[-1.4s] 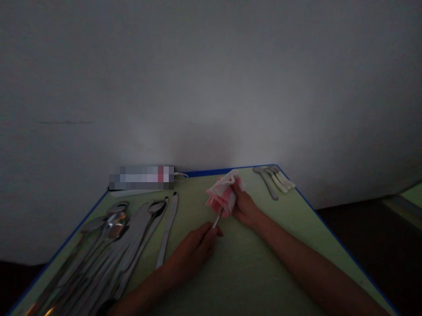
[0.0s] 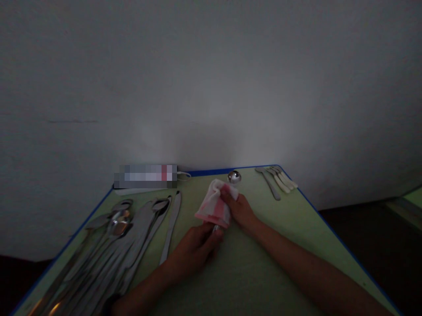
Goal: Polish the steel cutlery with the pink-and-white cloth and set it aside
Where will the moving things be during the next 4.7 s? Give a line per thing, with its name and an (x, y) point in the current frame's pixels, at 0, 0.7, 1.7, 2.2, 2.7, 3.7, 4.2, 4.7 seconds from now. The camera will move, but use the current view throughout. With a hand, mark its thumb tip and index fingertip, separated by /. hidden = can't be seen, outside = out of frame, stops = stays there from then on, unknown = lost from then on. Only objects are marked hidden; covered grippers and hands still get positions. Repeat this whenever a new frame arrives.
pink-and-white cloth: (216, 204) (212, 209) (228, 191) (231, 194) (234, 191) (230, 193) stops
left hand: (223, 232)/(218, 246) (220, 226)/(214, 257) (224, 237)/(216, 258) (224, 238)/(220, 263) stops
right hand: (224, 194)/(219, 202) (216, 200)/(211, 201) (234, 184)/(233, 182) (233, 187)/(234, 180) (243, 179)/(234, 183) (236, 181)/(233, 182) (245, 178)/(232, 184) (240, 179)/(231, 183)

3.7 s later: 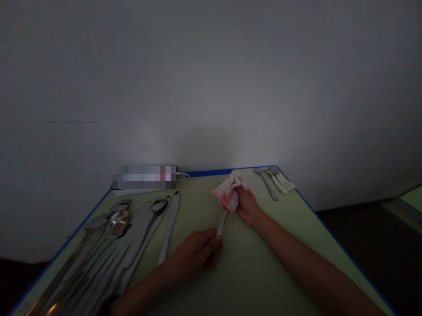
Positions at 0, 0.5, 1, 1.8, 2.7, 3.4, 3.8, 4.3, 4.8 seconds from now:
pink-and-white cloth: (228, 192) (230, 188) (228, 190) (224, 191) (223, 195) (228, 188) (220, 199) (225, 190) (232, 183)
long steel spoon: (226, 214) (226, 213) (225, 215) (224, 214) (223, 216) (221, 212) (220, 212) (208, 197) (221, 207)
left hand: (223, 235)/(218, 258) (221, 234)/(218, 255) (222, 235)/(217, 258) (223, 236)/(217, 258) (222, 237)/(218, 252) (217, 227)/(219, 219) (217, 230)/(221, 237) (205, 218)/(211, 222) (212, 231)/(217, 240)
right hand: (234, 181)/(231, 181) (243, 177)/(230, 184) (238, 178)/(230, 182) (233, 182)/(228, 183) (229, 187)/(227, 186) (233, 182)/(230, 186) (223, 192)/(221, 190) (237, 179)/(229, 181) (235, 182)/(233, 180)

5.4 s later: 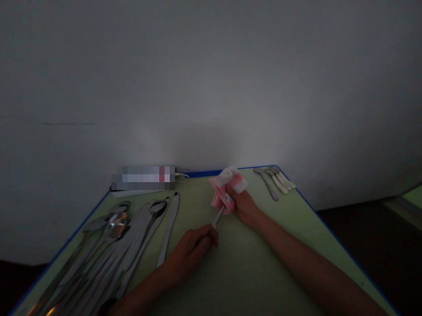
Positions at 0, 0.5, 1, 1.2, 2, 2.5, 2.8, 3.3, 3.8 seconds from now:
left hand: (212, 237)/(215, 247) (222, 253)/(227, 256) (224, 251)/(232, 257) (223, 244)/(230, 249) (222, 249)/(228, 260) stops
right hand: (228, 186)/(226, 184) (234, 181)/(230, 185) (233, 181)/(228, 183) (238, 179)/(227, 181) (230, 194)/(227, 185) (235, 181)/(229, 183) (230, 188)/(227, 186) (235, 180)/(229, 179) (237, 179)/(227, 183)

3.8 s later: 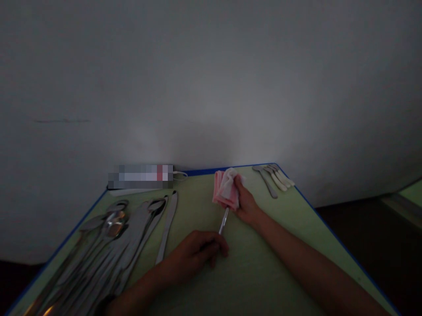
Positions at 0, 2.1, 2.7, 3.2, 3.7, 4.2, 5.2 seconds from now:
pink-and-white cloth: (226, 189) hidden (221, 200) (208, 219) (238, 208) (236, 220) (246, 223)
long steel spoon: (226, 213) (225, 218) (223, 212) (208, 201) (212, 184) (221, 201) (218, 207)
left hand: (221, 246)/(226, 258) (220, 256)/(225, 269) (219, 237)/(223, 244) (200, 187)/(198, 186) (175, 174)/(188, 179) (208, 193)/(194, 211) (199, 203)/(198, 203)

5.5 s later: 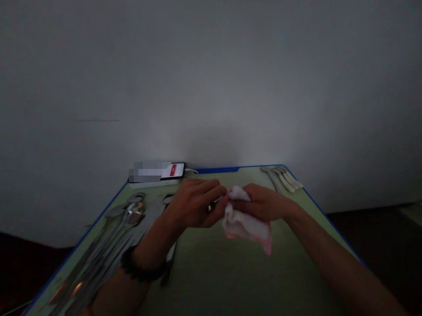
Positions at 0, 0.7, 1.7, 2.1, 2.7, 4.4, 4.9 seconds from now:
pink-and-white cloth: (245, 221) (244, 211) (243, 218) (243, 219) (243, 219) (217, 209) (216, 208)
long steel spoon: (235, 204) (196, 181) (275, 180) stops
shiny steel spoon: hidden hidden hidden hidden hidden (107, 248) (116, 235)
left hand: (224, 200)/(221, 200) (169, 170)/(175, 173) (242, 216)/(241, 201) (242, 216)/(242, 203) (242, 216)/(242, 203) (125, 226)/(125, 206) unknown
right hand: (230, 208)/(242, 216) (235, 206)/(239, 213) (278, 175)/(277, 177) (275, 177)/(277, 177) (274, 177)/(276, 178) (216, 197)/(220, 199) (216, 197)/(220, 199)

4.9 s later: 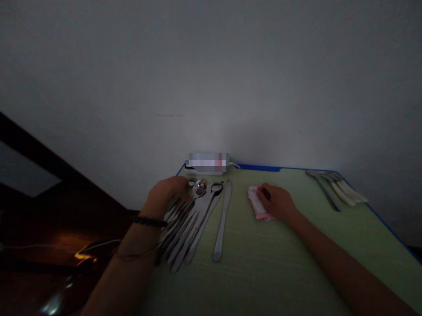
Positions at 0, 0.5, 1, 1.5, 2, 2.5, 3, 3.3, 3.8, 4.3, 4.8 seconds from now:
pink-and-white cloth: (258, 203) (258, 203) (256, 195) (281, 184) (273, 193) (278, 184) (269, 189) (282, 178) (275, 183) (282, 182) (282, 186)
shiny steel spoon: (177, 207) (183, 199) (226, 188) (252, 206) (250, 206) (254, 207) (258, 212) (272, 205) (269, 203) (273, 203) (270, 206)
right hand: (259, 192)/(261, 195) (260, 192)/(260, 194) (253, 206)/(257, 192) (291, 184)/(288, 182) (284, 186)/(282, 180) (298, 177)/(283, 176) (278, 189)/(273, 189) (288, 179)/(285, 181) (284, 180)/(280, 178) (293, 175)/(283, 176) (283, 185)/(283, 182)

